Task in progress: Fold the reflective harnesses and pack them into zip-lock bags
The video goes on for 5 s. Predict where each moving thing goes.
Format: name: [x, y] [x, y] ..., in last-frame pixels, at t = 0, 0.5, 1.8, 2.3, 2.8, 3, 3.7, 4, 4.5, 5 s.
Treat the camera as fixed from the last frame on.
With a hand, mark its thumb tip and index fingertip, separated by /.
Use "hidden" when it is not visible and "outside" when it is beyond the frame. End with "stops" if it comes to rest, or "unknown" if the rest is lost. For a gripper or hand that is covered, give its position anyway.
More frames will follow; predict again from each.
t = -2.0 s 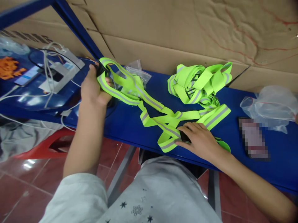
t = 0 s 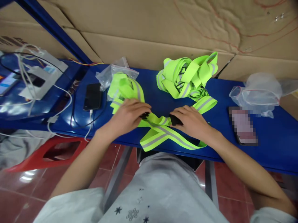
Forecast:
neon green reflective harness with black buckle: [157, 125] [160, 125] [159, 121] [161, 114] [165, 103] [166, 104] [177, 109] [177, 109] [181, 111] [178, 122]
left hand: [138, 115]/[149, 113] [154, 117]/[153, 119] unknown
right hand: [175, 123]/[171, 114] [186, 121]/[181, 116] [279, 93]/[264, 81] unknown

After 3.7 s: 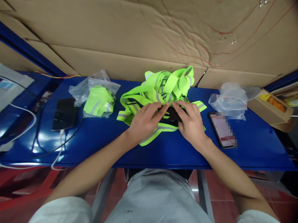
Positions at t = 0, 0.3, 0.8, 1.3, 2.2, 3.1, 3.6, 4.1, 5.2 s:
neon green reflective harness with black buckle: [161, 121] [161, 121] [164, 124] [160, 137] [160, 157] [162, 143] [167, 140] [171, 137] [169, 135]
left hand: [157, 113]/[170, 104] [160, 117]/[175, 107] [164, 142]/[167, 108] [169, 154]/[173, 126] [149, 150]/[165, 144] [157, 140]/[172, 143] unknown
right hand: [183, 118]/[170, 104] [180, 119]/[170, 103] [177, 119]/[189, 96] [174, 131]/[178, 99] [212, 156]/[173, 143] [204, 126]/[196, 136] unknown

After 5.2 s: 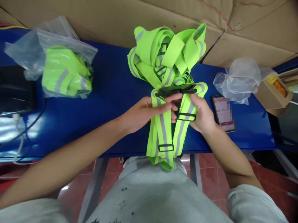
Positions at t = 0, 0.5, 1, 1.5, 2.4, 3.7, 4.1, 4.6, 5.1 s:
neon green reflective harness with black buckle: [170, 123] [167, 122] [163, 115] [184, 112] [165, 127] [171, 120] [169, 123] stops
left hand: [175, 106]/[177, 110] [179, 116]/[179, 98] [184, 116]/[181, 100] [205, 125]/[221, 144] [180, 122]/[185, 121] [173, 118]/[173, 65] [170, 108]/[175, 93] [174, 102]/[167, 96] [177, 104]/[174, 97]
right hand: [188, 89]/[173, 101] [174, 98]/[164, 91] [180, 98]/[175, 89] unknown

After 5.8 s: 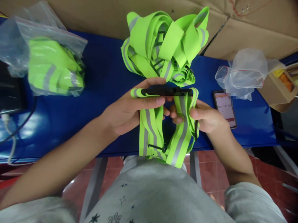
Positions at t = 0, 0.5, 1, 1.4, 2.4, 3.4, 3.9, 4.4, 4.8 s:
neon green reflective harness with black buckle: [168, 124] [182, 153] [182, 126] [170, 122] [193, 107] [195, 105] [194, 98] [199, 94] [194, 92]
left hand: [170, 103]/[167, 85] [173, 156]/[194, 111] [168, 149]/[190, 150] [173, 100]/[178, 112] [168, 154]/[194, 184] [140, 139]/[146, 129] [109, 121]/[107, 106] [126, 126]/[124, 130] [120, 127]/[120, 121]

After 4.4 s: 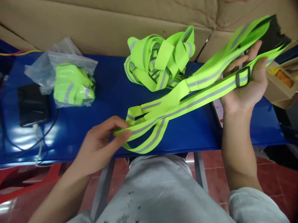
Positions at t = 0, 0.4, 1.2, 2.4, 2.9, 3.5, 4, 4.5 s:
neon green reflective harness with black buckle: [191, 96] [187, 95] [176, 103] [170, 105] [168, 106] [157, 112] [154, 118] [162, 122]
left hand: [128, 128]/[127, 132] [124, 130]/[124, 125] [200, 85]/[197, 83] unknown
right hand: [265, 56]/[261, 43] [262, 57]/[257, 40] [245, 52]/[212, 74] [243, 71]/[201, 74] [234, 55]/[196, 71] [187, 71]/[176, 75] [201, 62]/[171, 86] [189, 92]/[181, 81]

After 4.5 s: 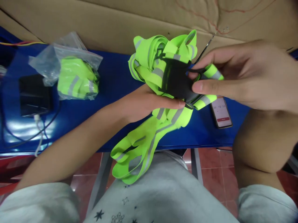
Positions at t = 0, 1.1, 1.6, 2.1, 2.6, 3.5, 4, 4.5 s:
neon green reflective harness with black buckle: [165, 115] [160, 108] [162, 115] [162, 117] [161, 118] [160, 113] [165, 110] [164, 110]
left hand: [185, 106]/[192, 93] [167, 93]/[174, 102] [173, 97]/[179, 106] [171, 98]/[175, 105] [175, 104]/[180, 105] [164, 88]/[171, 97] [170, 98]/[176, 102] unknown
right hand: [193, 87]/[185, 78] [178, 103]/[173, 74] unknown

